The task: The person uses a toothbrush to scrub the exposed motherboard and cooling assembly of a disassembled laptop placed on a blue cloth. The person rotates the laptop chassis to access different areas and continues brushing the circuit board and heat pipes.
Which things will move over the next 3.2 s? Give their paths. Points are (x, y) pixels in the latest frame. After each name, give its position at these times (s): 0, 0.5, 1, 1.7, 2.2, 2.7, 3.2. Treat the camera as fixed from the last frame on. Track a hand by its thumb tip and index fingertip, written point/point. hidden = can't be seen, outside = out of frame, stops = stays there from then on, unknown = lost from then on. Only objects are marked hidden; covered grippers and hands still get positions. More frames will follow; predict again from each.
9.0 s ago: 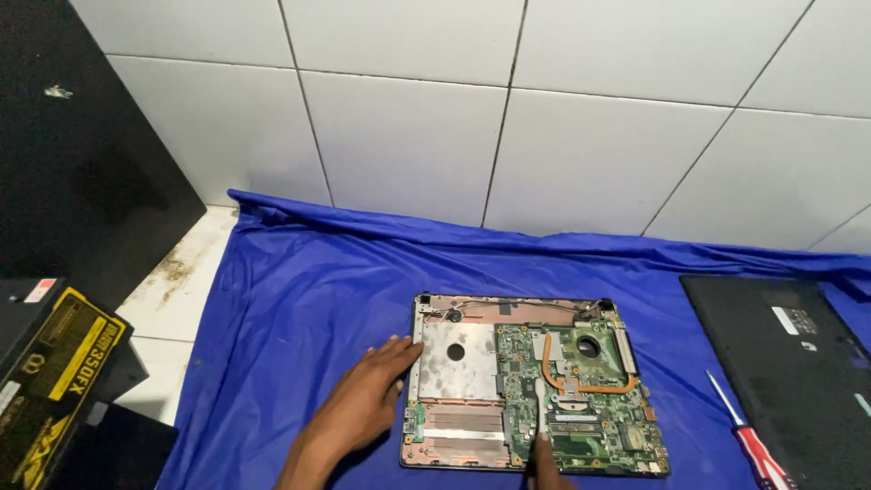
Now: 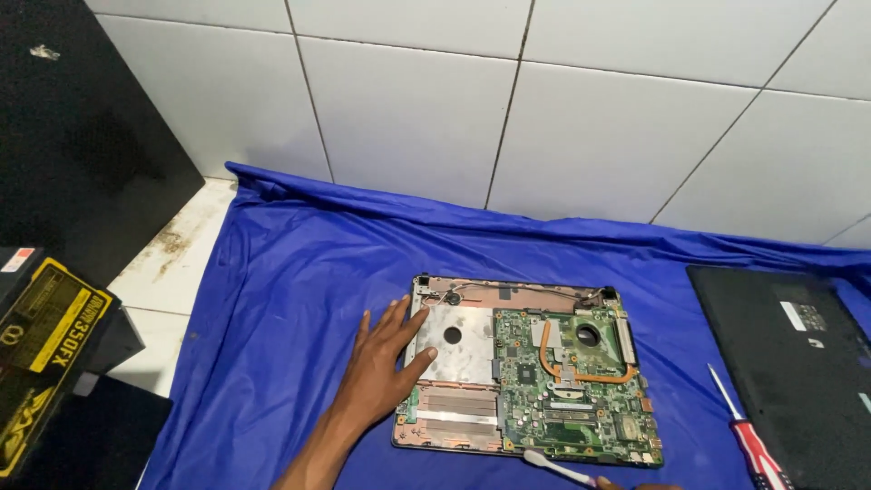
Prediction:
white toothbrush: hidden hidden outside (668, 475) (670, 468) (665, 461) (666, 436)

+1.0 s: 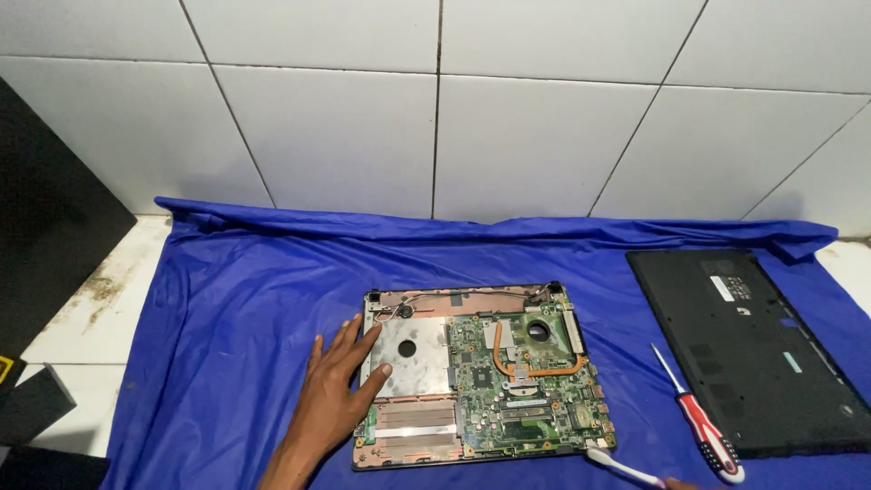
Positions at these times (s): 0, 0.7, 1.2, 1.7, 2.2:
white toothbrush: (627, 470) (636, 453) (635, 446) (629, 440) (628, 416)
right hand: outside/(701, 473) (701, 486)/(688, 461) outside/(683, 460) (689, 474)/(672, 450) (697, 450)/(672, 422)

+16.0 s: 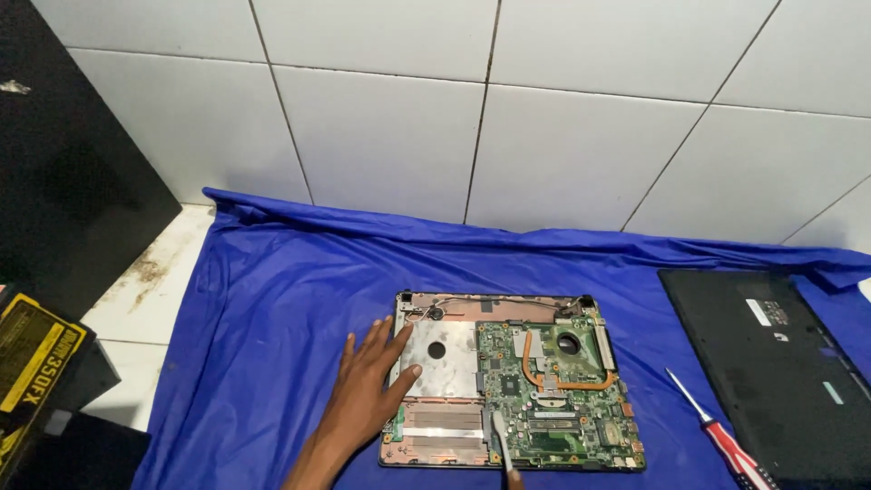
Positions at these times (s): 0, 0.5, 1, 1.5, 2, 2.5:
white toothbrush: hidden (494, 393) (522, 365) (532, 334) (530, 335) (518, 332)

